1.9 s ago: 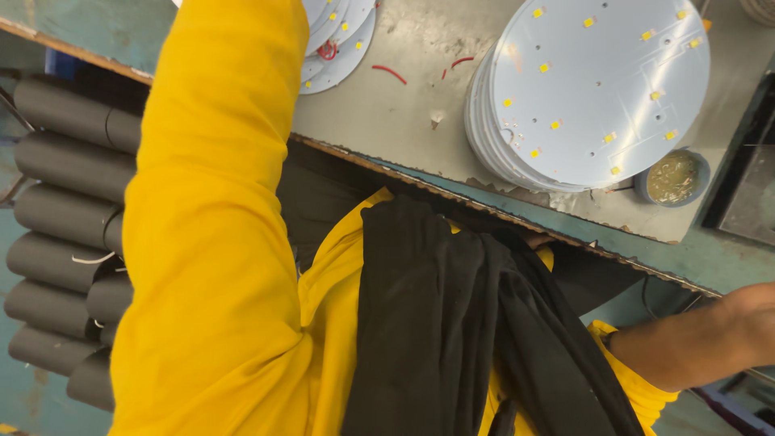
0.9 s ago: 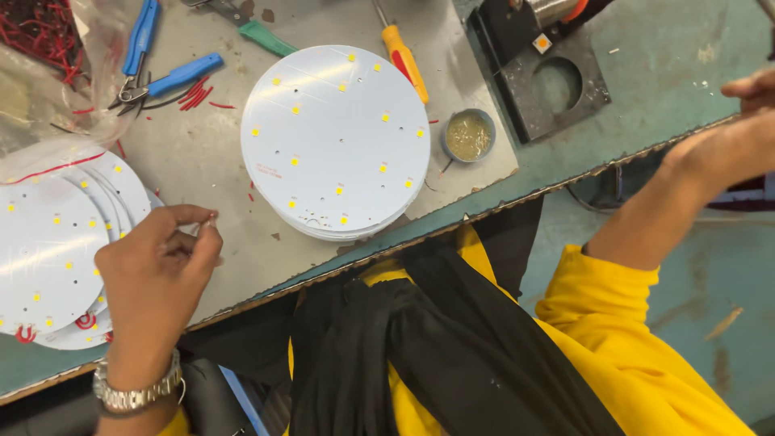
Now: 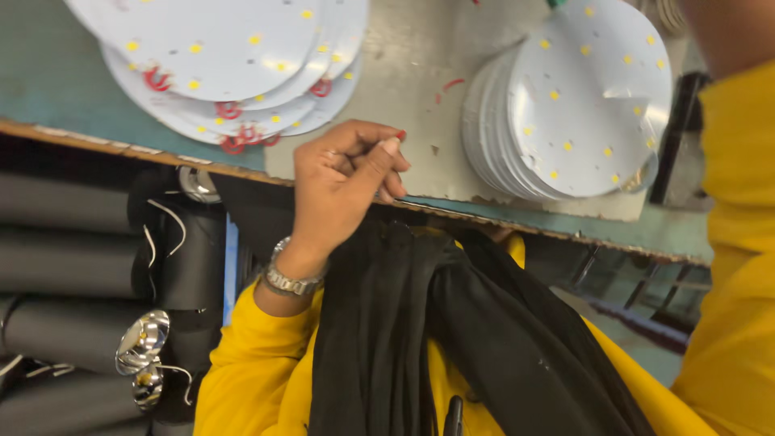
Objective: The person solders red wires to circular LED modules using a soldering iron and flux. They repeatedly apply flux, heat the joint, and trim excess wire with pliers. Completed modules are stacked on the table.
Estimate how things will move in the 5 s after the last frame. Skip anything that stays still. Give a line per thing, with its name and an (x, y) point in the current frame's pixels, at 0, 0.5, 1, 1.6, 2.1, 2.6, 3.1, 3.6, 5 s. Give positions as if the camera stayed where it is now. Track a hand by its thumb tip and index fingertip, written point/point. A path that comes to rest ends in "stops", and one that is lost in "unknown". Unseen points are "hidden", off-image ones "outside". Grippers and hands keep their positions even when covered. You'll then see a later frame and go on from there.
short red wire: (401, 136) (415, 133) (430, 138) (395, 167) (387, 165) (382, 164) (371, 163) (345, 206) (431, 219)
green-handled wire stripper: outside outside outside (430, 192) (424, 199) (423, 200) (416, 198) (427, 209) (399, 40)
left hand: (388, 145)/(398, 138) (405, 149)/(415, 137) (417, 154)/(430, 143) (387, 179)/(387, 171) (377, 177)/(379, 166) (374, 177)/(376, 163) (361, 176)/(364, 162) (311, 212)/(320, 206) (420, 213)/(415, 209)
right hand: (611, 51)/(613, 26) outside outside (449, 256)/(401, 173) (434, 239)/(397, 172) (433, 235)/(401, 188) (426, 231)/(407, 195) (425, 232)/(409, 162) (545, 186)/(656, 169)

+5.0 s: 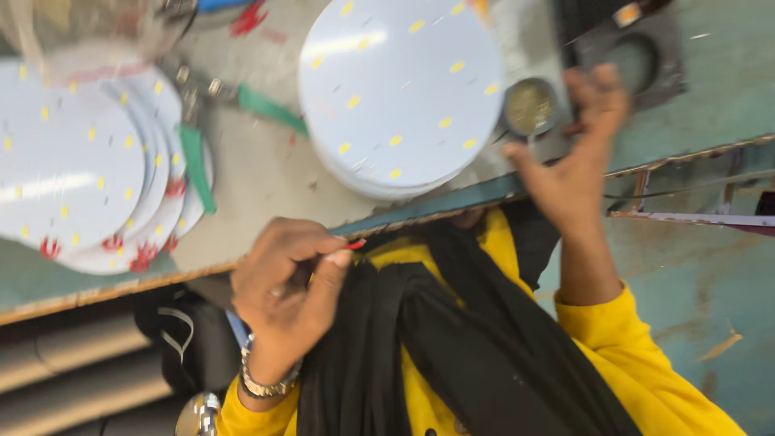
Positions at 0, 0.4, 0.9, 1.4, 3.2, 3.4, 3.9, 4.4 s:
short red wire: (355, 245) (447, 222) (463, 216) (470, 212) (363, 205) (360, 206) (353, 214) (360, 213)
small blue-gray flux cup: (529, 107) (497, 166) (482, 198) (485, 196) (525, 115) stops
left hand: (343, 244)/(333, 243) (433, 235)/(432, 226) (447, 232)/(453, 212) (456, 226)/(458, 210) (356, 205)/(351, 213) (349, 209)/(343, 217) (341, 217)/(334, 223) (349, 217)/(341, 227)
right hand: (498, 144)/(602, 74) (463, 185)/(546, 137) (451, 212)/(557, 202) (451, 208)/(562, 198) (748, 144)/(734, 145) (758, 135)/(744, 136) (634, 169)/(634, 174) (617, 158)/(610, 170)

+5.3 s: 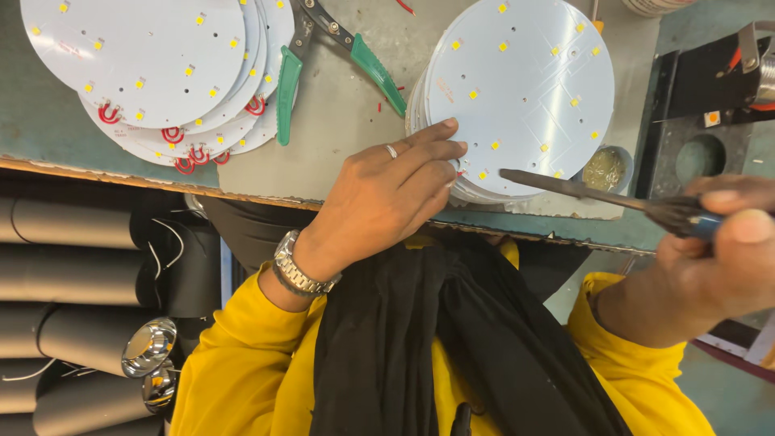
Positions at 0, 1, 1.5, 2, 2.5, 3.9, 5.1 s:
short red wire: (458, 176) hidden hidden hidden hidden (441, 180) hidden
blue soldering iron: (690, 219) (670, 195) (650, 203) (656, 202) (685, 199) (677, 261) (662, 207)
left hand: (445, 181)/(447, 171) (448, 178)/(441, 169) (447, 177)/(443, 165) (447, 176)/(440, 166) (447, 175)/(440, 165) (430, 181)/(422, 187) (447, 173)/(440, 174)
right hand: (748, 226)/(708, 224) (668, 174)/(669, 170) (617, 183)/(631, 179) (635, 179)/(642, 175) (696, 188)/(694, 181) (653, 234)/(649, 242) (678, 198)/(681, 191)

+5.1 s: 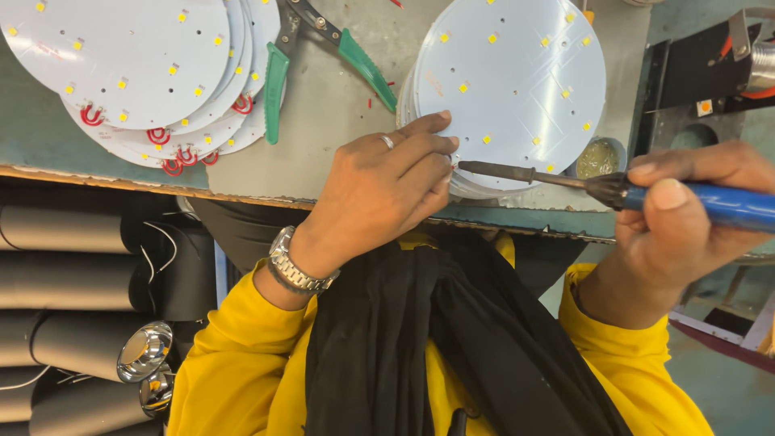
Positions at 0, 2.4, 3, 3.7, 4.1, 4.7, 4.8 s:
short red wire: hidden (418, 168) (429, 153) (440, 180) stops
left hand: (442, 169)/(434, 169) (389, 183)/(386, 151) (430, 168)/(423, 173) (435, 190)/(426, 167) (438, 189)/(426, 167) (432, 184)/(428, 168) (432, 185)/(428, 169)
right hand: (676, 188)/(679, 181) (704, 159)/(706, 158) (489, 164)/(489, 148) (463, 168)/(447, 156) (468, 164)/(445, 157) stops

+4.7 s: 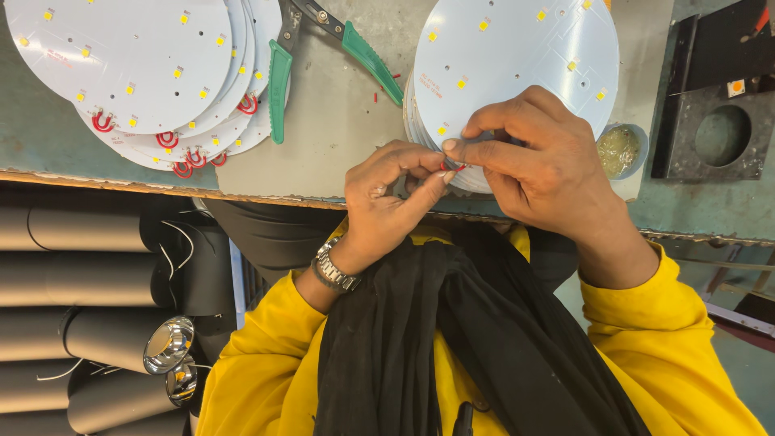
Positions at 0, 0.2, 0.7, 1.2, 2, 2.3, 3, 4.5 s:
short red wire: (455, 168) (452, 171) (452, 171) (451, 172) (477, 151) (504, 150) (515, 167) (493, 151)
green-handled wire stripper: (314, 39) (314, 39) (314, 39) (314, 39) (314, 39) (314, 39) (319, 70) (581, 192)
left hand: (444, 175)/(439, 158) (444, 176)/(440, 159) (445, 178)/(438, 161) (444, 177)/(435, 160) (474, 168)/(477, 158) (497, 163)/(503, 160) (502, 178)/(510, 174) (486, 167)/(501, 163)
right hand: (483, 149)/(455, 149) (484, 151)/(456, 150) (486, 151)/(460, 146) (485, 152)/(460, 150) (558, 7)/outside unknown

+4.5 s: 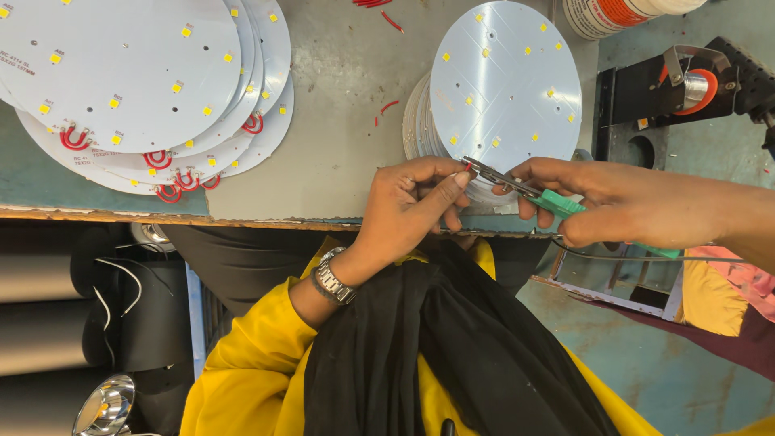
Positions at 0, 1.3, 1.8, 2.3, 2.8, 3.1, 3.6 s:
short red wire: (466, 165) (463, 169) (467, 163) (475, 143) (482, 127) (474, 155) (467, 167)
green-handled wire stripper: (542, 197) (534, 199) (497, 111) outside outside outside hidden
blue-handled cutting pliers: hidden hidden hidden outside (511, 65) (580, 116) (534, 176)
left hand: (461, 180)/(471, 176) (455, 179)/(466, 176) (461, 176)/(472, 173) (475, 172)/(488, 166) (472, 145)/(482, 144) (467, 165)/(478, 154) (460, 179)/(469, 170)

